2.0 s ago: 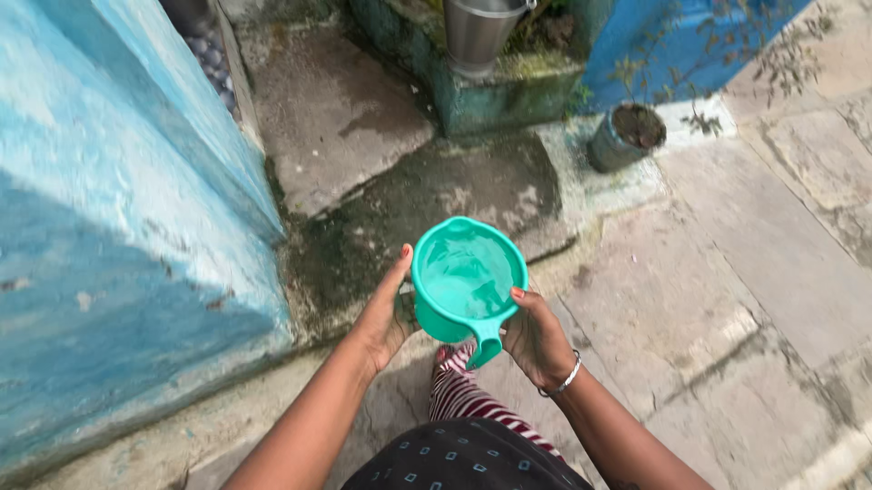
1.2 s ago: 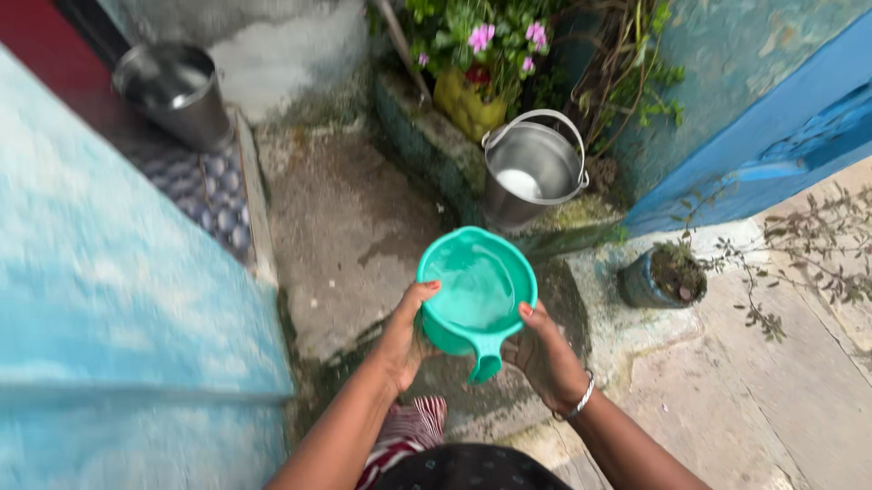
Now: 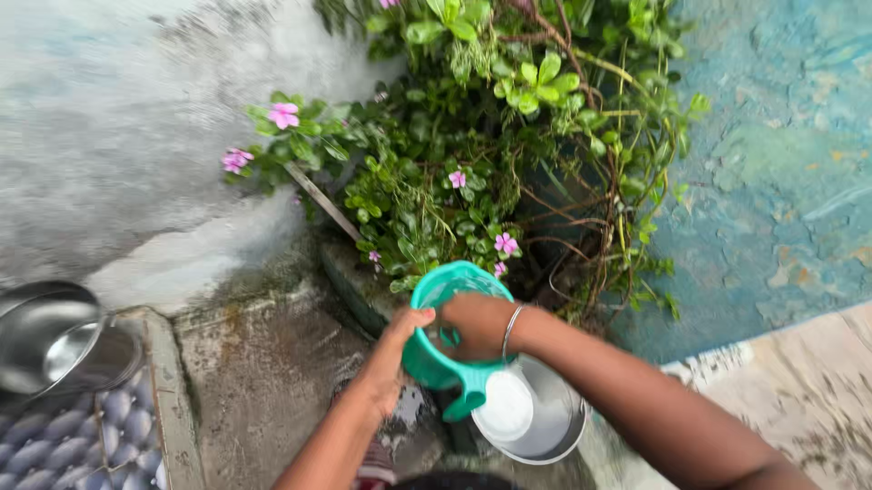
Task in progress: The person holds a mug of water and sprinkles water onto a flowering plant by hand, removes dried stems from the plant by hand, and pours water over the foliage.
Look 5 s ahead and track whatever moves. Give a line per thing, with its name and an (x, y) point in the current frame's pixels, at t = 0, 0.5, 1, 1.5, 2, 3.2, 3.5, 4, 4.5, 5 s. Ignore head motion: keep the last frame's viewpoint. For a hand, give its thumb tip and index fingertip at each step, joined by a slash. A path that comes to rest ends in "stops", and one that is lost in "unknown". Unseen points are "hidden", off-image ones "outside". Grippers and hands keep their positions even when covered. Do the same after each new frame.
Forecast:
teal plastic mug: (455, 329) (401, 245) (413, 243) (418, 226) (352, 187) (249, 178) (201, 173) (181, 171) (228, 167) (268, 165)
left hand: (423, 314)/(433, 313) (357, 229)/(377, 229) (376, 220)/(393, 236) (385, 201)/(407, 220) (305, 164)/(335, 183) (203, 150)/(250, 180) (143, 150)/(198, 174) (119, 146)/(174, 168) (175, 142)/(223, 160) (218, 133)/(265, 158)
right hand: (440, 353)/(450, 341) (582, 106)/(603, 139) (563, 149)/(563, 165) (391, 233)/(404, 229) outside/(483, 30) (215, 183)/(231, 191) outside/(217, 10) (227, 8)/(244, 24) (198, 101)/(209, 116) (265, 102)/(272, 119)

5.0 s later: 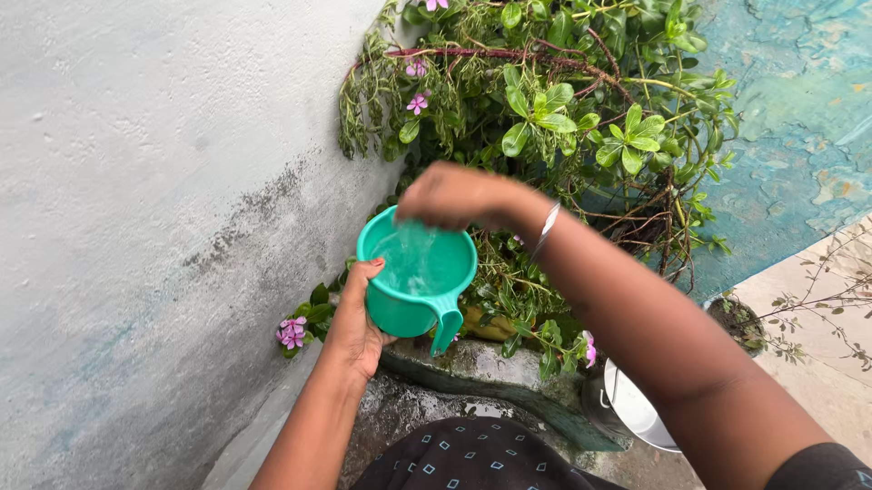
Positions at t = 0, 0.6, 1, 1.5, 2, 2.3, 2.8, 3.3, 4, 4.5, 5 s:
teal plastic mug: (416, 275) (428, 271) (479, 268) (593, 260) (674, 233) (693, 195) (702, 227) (685, 179) (627, 145) (581, 145) (522, 140)
left hand: (373, 264)/(391, 263) (388, 259)/(406, 264) (442, 253)/(454, 261) (566, 236)/(569, 248) (661, 204)/(639, 216) (692, 159)/(655, 174) (699, 197)/(656, 207) (639, 174)/(628, 176) (574, 133)/(594, 121) (520, 137)/(543, 116) (461, 142)/(497, 128)
right hand: (402, 213)/(416, 229) (574, 68)/(607, 101) (613, 151)/(607, 161) (609, 244)/(598, 248) (823, 77)/(842, 90) (748, 86)/(770, 96) (748, 107)/(724, 120) (743, 145)/(709, 133) (612, 156)/(593, 143) outside outside

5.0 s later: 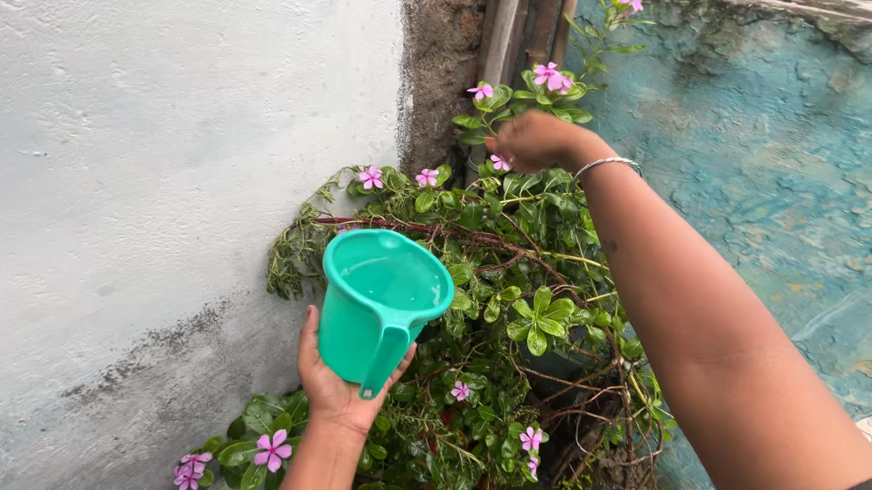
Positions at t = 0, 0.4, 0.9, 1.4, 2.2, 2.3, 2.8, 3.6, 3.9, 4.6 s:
teal plastic mug: (380, 306) (371, 298) (337, 305) (314, 320) (245, 316) (239, 315) (222, 329) (269, 308) (278, 303) (389, 291)
left hand: (308, 309)/(365, 294) (295, 298)/(354, 285) (255, 315)/(317, 296) (229, 332)/(294, 309) (150, 327)/(219, 306) (138, 325)/(208, 302) (127, 338)/(205, 317) (189, 311)/(256, 298) (199, 306)/(266, 293) (322, 276)/(384, 277)
right hand: (486, 146)/(510, 162) (357, 287)/(356, 291) (427, 72)/(432, 84) (410, 186)/(407, 181) (251, 80)/(300, 99) (277, 7)/(325, 45) (317, 131)/(316, 131) (251, 238)/(260, 253) (385, 164)/(383, 165) (393, 262)/(400, 272)

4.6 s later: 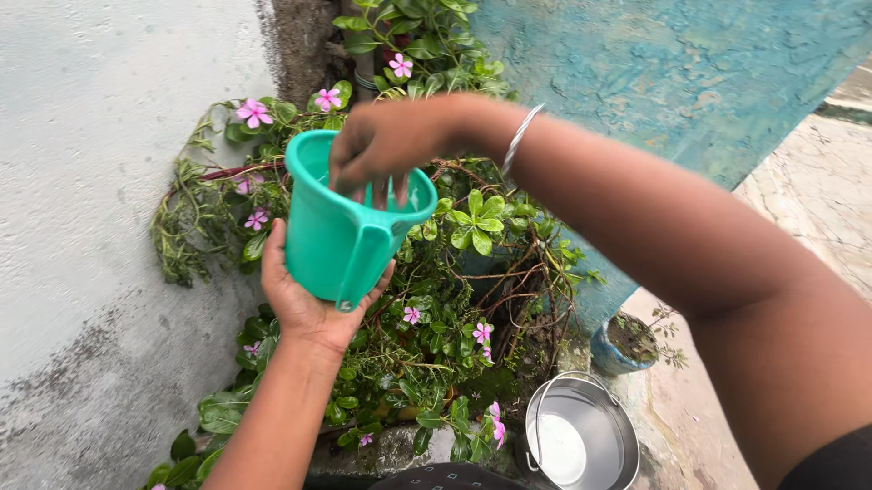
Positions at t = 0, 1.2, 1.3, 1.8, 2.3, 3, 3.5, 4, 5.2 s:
teal plastic mug: (352, 220) (217, 259) (199, 272) (118, 338) (174, 302) (337, 256) (387, 254) (429, 237) (436, 269)
dried reddish stem with wilted leaves: (266, 169) (266, 169) (266, 169) (285, 177) (307, 55) outside outside outside outside
left hand: (273, 223)/(337, 208) (110, 289)/(197, 251) (84, 307)/(175, 263) outside/(97, 335) (63, 344)/(159, 291) (265, 262)/(319, 242) (332, 255)/(374, 244) (382, 236)/(412, 224) (383, 277)/(431, 251)
right hand: (351, 187)/(356, 197) (338, 95)/(335, 89) (301, 137)/(301, 134) (295, 154)/(290, 151) (370, 72)/(365, 61) outside outside (813, 8)/outside outside

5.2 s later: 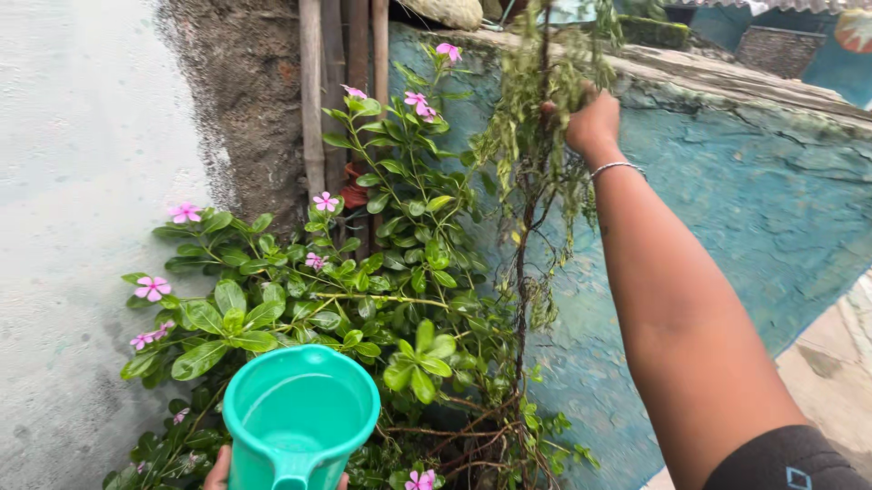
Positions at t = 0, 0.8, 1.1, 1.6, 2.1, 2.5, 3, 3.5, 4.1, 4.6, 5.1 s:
teal plastic mug: (300, 422) (295, 435) (319, 438) (351, 400) (343, 371) (352, 351) (374, 326) (354, 297) (314, 322) (288, 313) (228, 321)
dried reddish stem with wilted leaves: (548, 106) (260, 294) stops
left hand: (224, 429)/(300, 399) (213, 452)/(278, 420) (235, 455)/(309, 418) (272, 421)/(335, 395) (274, 382)/(343, 360) (283, 347)/(345, 342) (305, 317)/(365, 324) (282, 299)/(350, 302) (231, 327)/(310, 321) (199, 322)/(287, 314) (132, 344)/(232, 317)
right hand: (546, 104)/(571, 93) (423, 156)/(421, 148) (362, 266)/(348, 277) (357, 369)/(376, 374) (478, 130)/(490, 149) (490, 244)/(489, 248) (357, 337)/(345, 329) (444, 130)/(435, 124) (376, 160)/(380, 164) (281, 304)/(264, 293) (365, 64)/(380, 99)

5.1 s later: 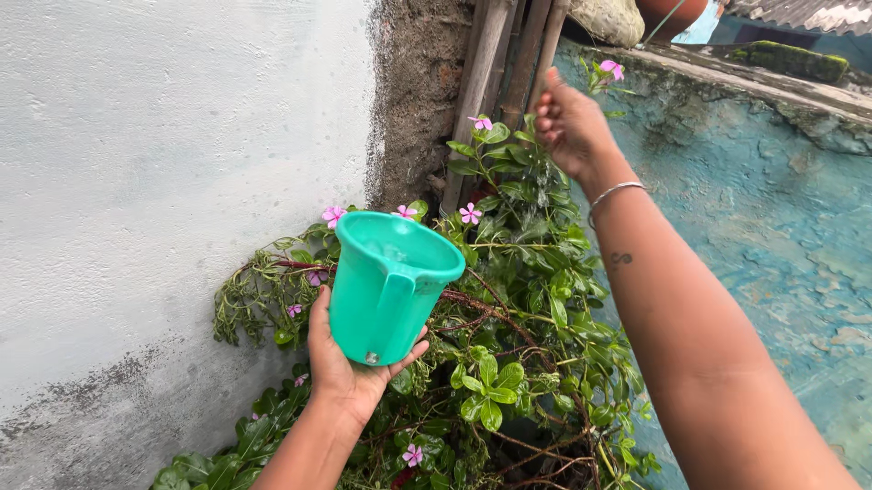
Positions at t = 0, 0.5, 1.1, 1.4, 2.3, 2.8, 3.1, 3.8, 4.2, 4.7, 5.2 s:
teal plastic mug: (390, 287) (381, 285) (344, 275) (322, 283) (357, 274) (285, 266) (292, 277) (350, 251) (323, 260) (377, 245) (450, 245)
left hand: (323, 288)/(388, 285) (313, 285)/(378, 286) (270, 281)/(339, 278) (250, 292)/(320, 284) (284, 274)/(342, 275) (201, 282)/(268, 270) (214, 291)/(278, 280) (279, 250)/(336, 251) (253, 270)/(310, 261) (310, 241)/(365, 241) (390, 238)/(437, 243)
right hand: (539, 78)/(547, 111) (438, 166)/(429, 178) (391, 89)/(428, 107) (405, 143)/(427, 161) (357, 284)/(327, 272) (343, 148)/(365, 163) (357, 169)/(356, 169) (343, 199)/(366, 204) (372, 121)/(359, 116) (391, 183)/(384, 198) (493, 113)/(524, 131)

